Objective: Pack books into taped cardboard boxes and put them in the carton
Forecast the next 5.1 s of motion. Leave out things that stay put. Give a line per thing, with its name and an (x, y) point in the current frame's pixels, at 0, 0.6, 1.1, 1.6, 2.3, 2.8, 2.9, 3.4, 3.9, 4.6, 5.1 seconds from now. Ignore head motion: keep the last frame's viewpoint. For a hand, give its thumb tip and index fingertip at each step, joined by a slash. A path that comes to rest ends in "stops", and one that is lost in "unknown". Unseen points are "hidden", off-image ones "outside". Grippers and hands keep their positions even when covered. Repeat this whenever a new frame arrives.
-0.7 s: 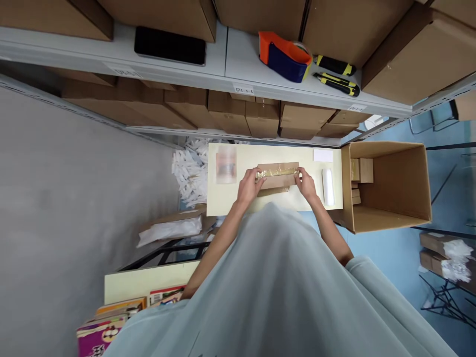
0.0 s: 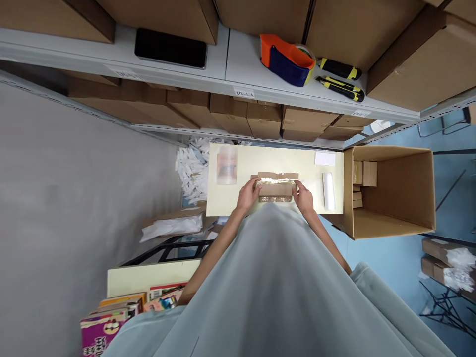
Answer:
orange and blue tape dispenser: (287, 60) (287, 60) (280, 56) (270, 81) (270, 193) (271, 207) (271, 207) (282, 210) (285, 183) stops
left hand: (260, 187)/(261, 181) (259, 184)/(259, 179) (272, 86)/(278, 86) (262, 127)/(261, 120) (247, 203)/(249, 196) (260, 199)/(259, 196) (260, 199)/(259, 199) (245, 195)/(246, 197) (249, 179)/(248, 182) (257, 181)/(254, 179) (261, 182)/(257, 183)
right hand: (295, 188)/(294, 182) (290, 189)/(290, 183) (286, 73)/(291, 59) (271, 100)/(275, 93) (260, 210)/(262, 197) (271, 219)/(274, 210) (271, 219)/(275, 211) (282, 221)/(289, 218) (283, 191)/(294, 191) (282, 192)/(290, 192) (285, 194)/(293, 191)

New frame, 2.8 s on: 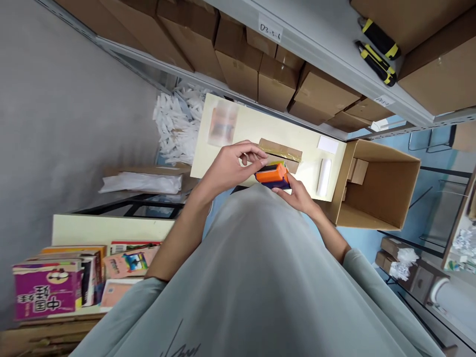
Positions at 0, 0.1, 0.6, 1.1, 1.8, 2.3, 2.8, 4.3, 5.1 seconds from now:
orange and blue tape dispenser: (272, 177) (272, 177) (283, 183) (289, 158) (287, 161) (287, 163) (290, 162) (311, 174) (325, 15)
left hand: (269, 160)/(266, 160) (268, 161)/(265, 163) (246, 158)/(245, 161) (248, 146)/(246, 149) (256, 150)/(252, 148) (260, 152)/(255, 153) (258, 152)/(254, 153) (259, 153)/(256, 152) (320, 64)/(339, 30)
right hand: (271, 188)/(273, 181) (271, 188)/(274, 182) (285, 191)/(289, 192) (288, 163)/(296, 167) (284, 166)/(291, 168) (286, 169)/(294, 169) (293, 171)/(292, 167) (309, 179)/(308, 180) (330, 43)/(330, 35)

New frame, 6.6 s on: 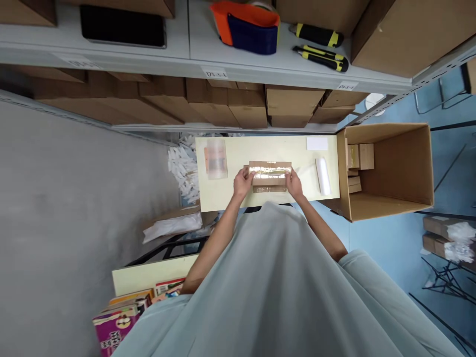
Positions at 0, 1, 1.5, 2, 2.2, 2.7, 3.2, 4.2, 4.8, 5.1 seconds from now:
small brown cardboard box: (269, 176) (266, 170) (264, 170) (266, 171) (265, 172) (267, 173) (261, 174) (248, 174) (261, 176) (263, 175)
small book in translucent sleeve: (216, 159) (216, 159) (216, 159) (216, 159) (216, 159) (216, 159) (216, 159) (199, 139) (260, 172) (266, 177)
right hand: (284, 172)/(287, 165) (282, 167)/(285, 163) (281, 175)/(285, 170) (282, 166)/(279, 162) (283, 167)/(279, 158) (281, 159)/(278, 160) (267, 162)/(266, 155) (240, 165)/(241, 161) (271, 168)/(266, 165) (275, 171)/(271, 170)

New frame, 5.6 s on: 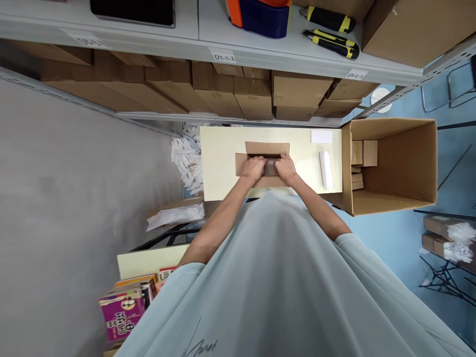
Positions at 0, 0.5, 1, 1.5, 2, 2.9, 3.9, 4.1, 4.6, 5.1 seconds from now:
orange and blue tape dispenser: (259, 15) (259, 15) (259, 15) (259, 15) (259, 15) (259, 15) (253, 1) (257, 44) (262, 143) (261, 168)
left hand: (262, 165)/(268, 165) (240, 170)/(231, 160) (258, 173)/(248, 154) (251, 179)/(255, 176) (255, 166)/(248, 146) (251, 157)/(254, 157) (245, 72)/(254, 68) (240, 107)/(244, 100) (253, 167)/(252, 162) (223, 169)/(223, 151)
right hand: (278, 164)/(275, 167) (283, 186)/(286, 162) (280, 177)/(289, 142) (278, 186)/(286, 150) (281, 162)/(288, 142) (287, 156)/(284, 154) (271, 27)/(268, 7) (266, 69)/(266, 56) (253, 164)/(258, 153) (259, 183)/(261, 176)

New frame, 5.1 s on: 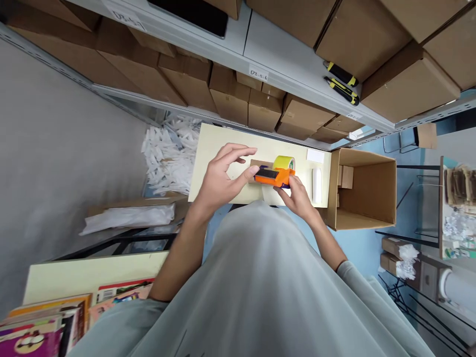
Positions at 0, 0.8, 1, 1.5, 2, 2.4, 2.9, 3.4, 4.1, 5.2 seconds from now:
orange and blue tape dispenser: (276, 175) (263, 200) (276, 196) (279, 171) (282, 173) (288, 173) (286, 172) (281, 173) (297, 176) hidden
left hand: (260, 168)/(258, 154) (247, 188)/(245, 190) (232, 178)/(232, 180) (229, 170)/(228, 172) (232, 172)/(232, 174) (239, 172)/(240, 173) (240, 170)/(240, 171) (248, 166)/(246, 167) (251, 170)/(248, 169) (250, 170)/(247, 169)
right hand: (275, 187)/(275, 182) (258, 205)/(268, 208) (271, 200)/(284, 204) (274, 176)/(288, 178) (280, 177)/(290, 178) (286, 174)/(295, 178) (284, 174)/(294, 177) (279, 176)/(290, 177) (296, 178)/(301, 183) unknown

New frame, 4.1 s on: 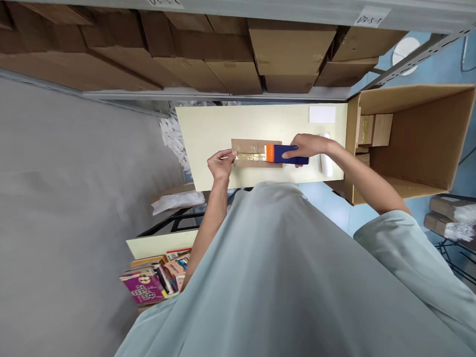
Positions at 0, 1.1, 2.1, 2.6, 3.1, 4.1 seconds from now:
small brown cardboard box: (257, 154) (257, 154) (257, 154) (257, 154) (258, 153) (218, 149)
orange and blue tape dispenser: (286, 154) hidden outside outside stops
left hand: (235, 152)/(232, 151) (235, 152)/(232, 151) (240, 50)/outside (236, 159)/(228, 151) (241, 146)/(241, 153) (192, 145)/(191, 130)

